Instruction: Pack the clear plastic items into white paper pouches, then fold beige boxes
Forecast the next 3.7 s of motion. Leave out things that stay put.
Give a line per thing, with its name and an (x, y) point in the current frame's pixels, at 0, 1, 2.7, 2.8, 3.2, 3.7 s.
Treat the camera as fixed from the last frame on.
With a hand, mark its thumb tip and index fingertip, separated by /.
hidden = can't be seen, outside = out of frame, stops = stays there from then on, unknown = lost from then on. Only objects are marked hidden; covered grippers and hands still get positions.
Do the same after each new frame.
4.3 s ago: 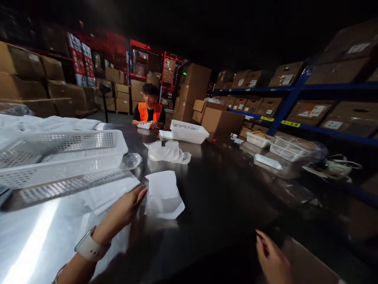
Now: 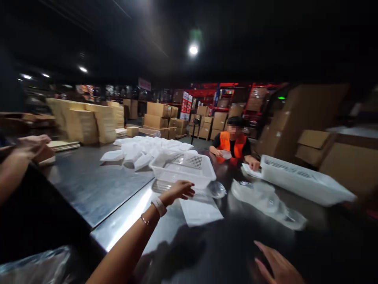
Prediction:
white paper pouch: (201, 210) (201, 210) (195, 203) (196, 203) (204, 212) (192, 192)
clear plastic cup-shaped piece: (217, 189) (217, 189) hidden hidden (246, 230) (246, 230)
left hand: (192, 182)/(193, 185) (197, 213)/(199, 218) (193, 196)/(197, 194) (195, 197)/(202, 194) (200, 204)/(201, 209) (176, 180)/(180, 175)
right hand: (253, 256)/(250, 241) (239, 197)/(239, 196) unknown

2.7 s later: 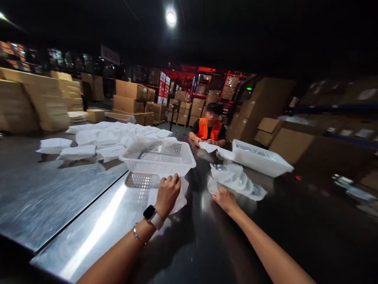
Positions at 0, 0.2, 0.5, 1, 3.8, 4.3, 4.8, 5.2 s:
white paper pouch: (177, 194) (179, 194) (187, 201) (173, 183) hidden (226, 283) (225, 283) (213, 275)
left hand: (174, 186)/(179, 183) (176, 187)/(184, 182) (182, 192)/(183, 197) (155, 171)/(160, 165) unknown

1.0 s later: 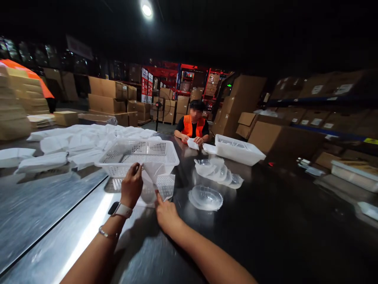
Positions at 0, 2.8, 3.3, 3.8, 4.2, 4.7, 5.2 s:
white paper pouch: (155, 181) hidden (203, 265) (203, 264) (194, 260) (192, 278) (188, 283)

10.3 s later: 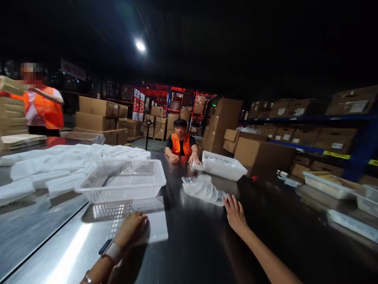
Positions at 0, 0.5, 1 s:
clear plastic cup-shaped piece: (220, 198) (214, 205) (208, 224)
left hand: (143, 223)/(149, 219) (150, 223)/(152, 225) (152, 228)/(149, 229)
right hand: (232, 212)/(221, 200) (216, 209)/(213, 209) (219, 246)/(208, 233)

